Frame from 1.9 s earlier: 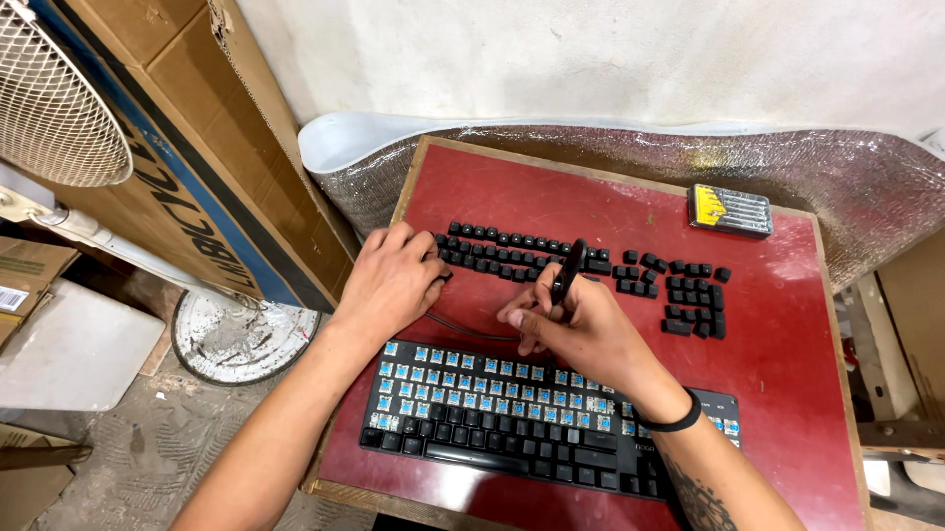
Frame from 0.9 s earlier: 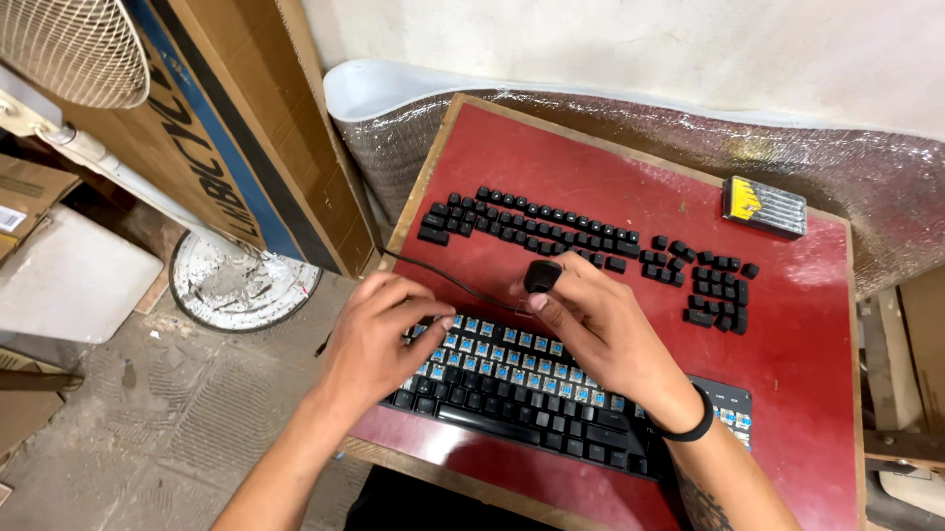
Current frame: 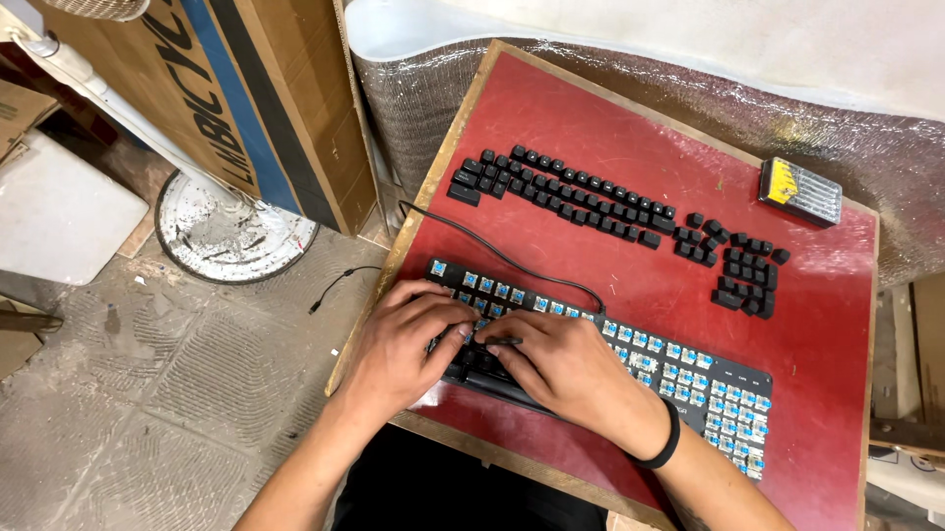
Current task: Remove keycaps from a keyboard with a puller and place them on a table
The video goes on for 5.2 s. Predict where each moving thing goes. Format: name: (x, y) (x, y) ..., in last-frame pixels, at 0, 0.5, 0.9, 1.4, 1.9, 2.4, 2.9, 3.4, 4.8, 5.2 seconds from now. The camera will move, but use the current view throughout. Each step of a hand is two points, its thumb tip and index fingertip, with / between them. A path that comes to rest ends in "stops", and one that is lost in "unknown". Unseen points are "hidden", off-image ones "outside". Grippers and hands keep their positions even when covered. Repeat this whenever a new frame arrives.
black-handled wire keycap puller: (499, 341) (506, 341) (520, 340) (551, 318) (579, 312) (585, 315) (619, 297) (688, 244) (553, 313) (515, 336)
black keycap: hidden hidden (477, 343) (498, 329) (502, 309) (502, 312) (480, 289) (509, 221) (511, 198) (511, 198)
left hand: (468, 325)/(470, 321) (470, 325)/(470, 321) (469, 324)/(471, 320) (507, 345)/(502, 309) (500, 318)/(498, 291) (509, 329)/(508, 293) (481, 305)/(488, 281) (502, 229)/(505, 215) (489, 311)/(494, 303) (489, 311)/(491, 302)
right hand: (492, 344)/(484, 342) (495, 341)/(484, 340) (507, 339)/(491, 339) (526, 321)/(508, 317) (536, 310)/(524, 295) (542, 315)/(530, 302) (576, 299)/(564, 287) (641, 250)/(630, 235) (533, 328)/(532, 322) (505, 349)/(513, 345)

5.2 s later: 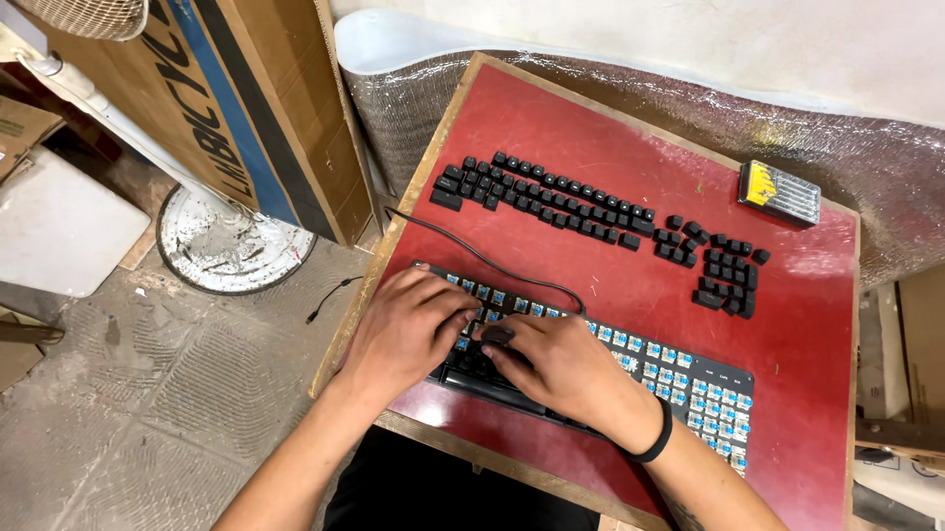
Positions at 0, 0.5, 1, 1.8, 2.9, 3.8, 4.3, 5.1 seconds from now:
black-handled wire keycap puller: (495, 335) (500, 336) (545, 311) (571, 305) (668, 244) (671, 239) (675, 238) (698, 239)
black keycap: hidden (476, 348) (497, 333) (495, 305) (506, 225) (501, 208) hidden hidden
left hand: (473, 312)/(474, 303) (472, 311)/(474, 303) (497, 345)/(491, 298) (508, 329)/(490, 296) (499, 232)/(502, 218) (506, 218)/(501, 207) (520, 216)/(518, 203) (551, 225)/(549, 207)
right hand: (485, 348)/(494, 344) (489, 339)/(481, 341) (520, 317)/(504, 315) (535, 304)/(522, 296) (634, 244)/(620, 235) (639, 240)/(624, 230) (642, 240)/(628, 231) (665, 241)/(649, 229)

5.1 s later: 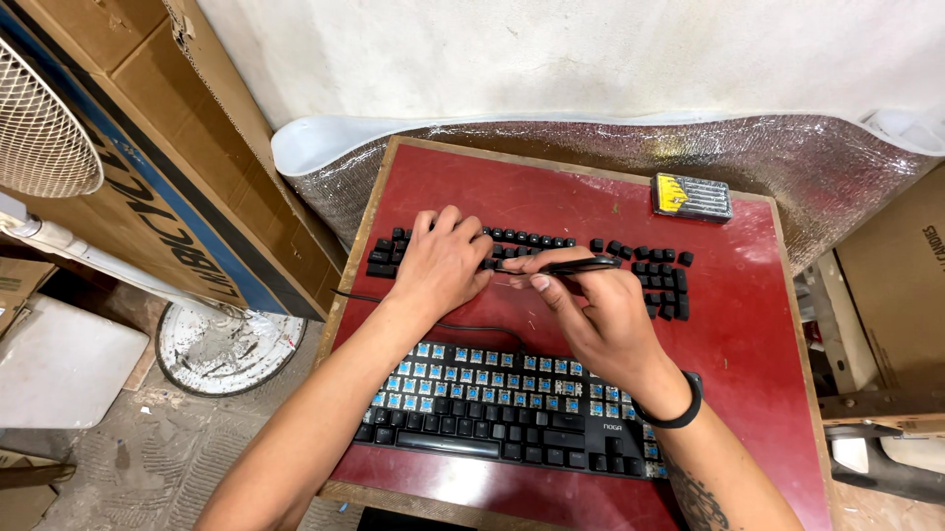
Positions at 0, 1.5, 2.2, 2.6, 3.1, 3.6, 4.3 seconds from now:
black-handled wire keycap puller: (570, 267) (614, 254) (617, 256) (531, 304) (469, 383) (457, 399) (501, 372)
black keycap: hidden hidden hidden hidden hidden (432, 410) (443, 392)
left hand: (486, 272)/(479, 256) (542, 277)/(527, 257) (482, 316)/(467, 306) (417, 383)/(416, 376) (415, 394)/(415, 389) stops
right hand: (542, 274)/(528, 267) (577, 256)/(563, 248) (574, 263)/(562, 257) (505, 323)/(495, 316) (454, 402)/(450, 400) (444, 400)/(439, 404) (472, 379)/(460, 379)

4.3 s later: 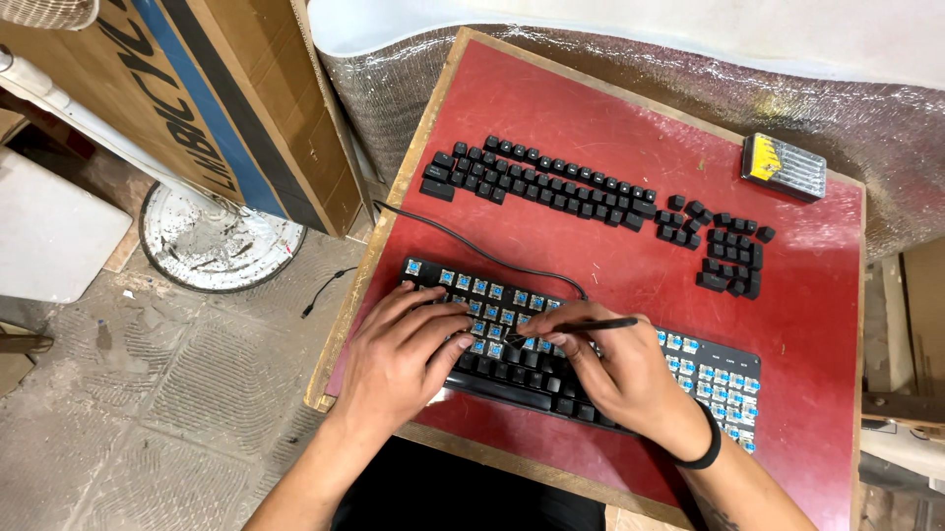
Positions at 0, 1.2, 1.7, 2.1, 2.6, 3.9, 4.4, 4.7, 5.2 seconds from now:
black-handled wire keycap puller: (583, 326) (639, 293) (691, 245) (706, 242) (694, 241) (528, 353) (541, 342) (544, 342) (622, 306)
black keycap: (514, 338) (489, 275) (509, 217) (511, 209) (521, 200) stops
black keycap: hidden hidden hidden hidden hidden hidden (514, 359) (514, 359) (554, 335)
left hand: (473, 334)/(470, 323) (484, 295)/(493, 264) (500, 229)/(503, 212) (498, 215)/(495, 206) (501, 215)/(497, 209) (503, 322)/(506, 315) (505, 318)/(504, 313) (504, 318)/(503, 312) (532, 332)/(531, 304)
right hand: (549, 328)/(533, 326) (596, 288)/(582, 281) (654, 241)/(639, 230) (665, 236)/(650, 222) (654, 243)/(639, 229) (529, 365)/(513, 357) (529, 346)/(516, 348) (529, 348)/(517, 347) (586, 319)/(570, 317)

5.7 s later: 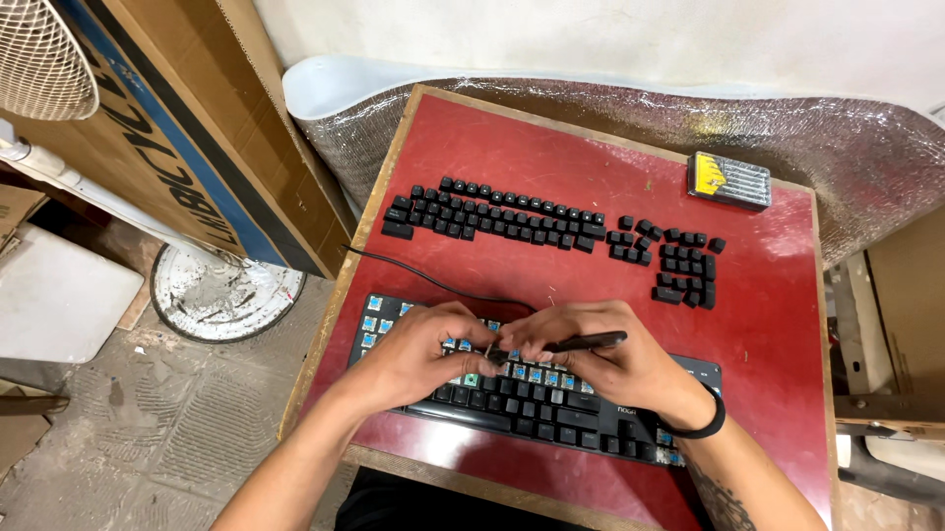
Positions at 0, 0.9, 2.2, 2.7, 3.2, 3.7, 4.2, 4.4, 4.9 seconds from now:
black-handled wire keycap puller: (576, 344) (550, 308) (578, 314) (588, 326) (559, 304) (541, 302) (560, 283) (577, 272) (576, 273)
black keycap: (498, 355) (502, 318) (507, 336) (504, 336) (505, 329) (492, 336) (512, 318) (528, 305) (530, 301)
blue and clear keyboard switch: hidden hidden (496, 348) (495, 348) (496, 342) (483, 348) (461, 346) (465, 353) (471, 378)
left hand: (496, 368)/(498, 346) (494, 328)/(488, 318) (495, 341)/(490, 335) (495, 343)/(488, 341) (493, 339)/(493, 335) (483, 342)/(477, 337) (466, 346)/(470, 335) (468, 363)/(470, 347) (465, 381)/(467, 371)
right hand: (533, 350)/(524, 359) (492, 336)/(502, 308) (494, 351)/(502, 328) (499, 352)/(509, 332) (484, 340)/(484, 314) (471, 349)/(473, 325) (502, 335)/(500, 312) (516, 321)/(514, 296) (515, 316)/(514, 293)

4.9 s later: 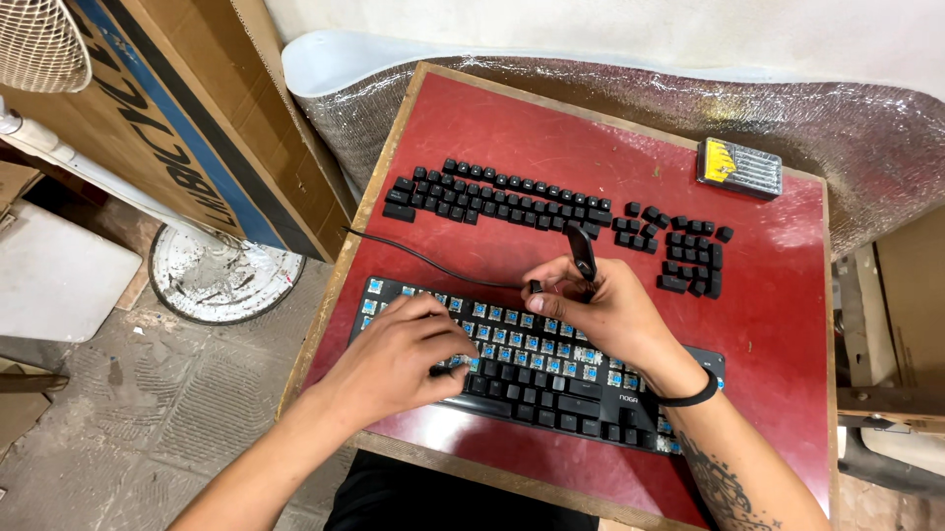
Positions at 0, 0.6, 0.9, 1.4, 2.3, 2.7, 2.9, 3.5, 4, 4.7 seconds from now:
black-handled wire keycap puller: (582, 258) (579, 259) (577, 261) (572, 264) (540, 295) (520, 302) (551, 282) (619, 246) (626, 245) (577, 270)
black keycap: (534, 286) (532, 286) (531, 287) (529, 289) (504, 315) (482, 318) (477, 303) (481, 230) (486, 219) (487, 218)
left hand: (466, 366)/(468, 356) (463, 369)/(461, 363) (467, 368)/(460, 364) (468, 365)/(461, 366) (500, 321)/(505, 307) (489, 321)/(493, 310) (485, 306)/(491, 296) (483, 239)/(479, 235) (474, 225)/(467, 217) (480, 327)/(483, 322)
right hand: (519, 301)/(518, 278) (518, 306)/(520, 280) (517, 308)/(518, 281) (516, 310)/(514, 285) (494, 343)/(514, 311) (504, 327)/(508, 313) (519, 308)/(519, 294) (575, 268)/(577, 253) (582, 261)/(584, 248) (543, 295)/(540, 310)

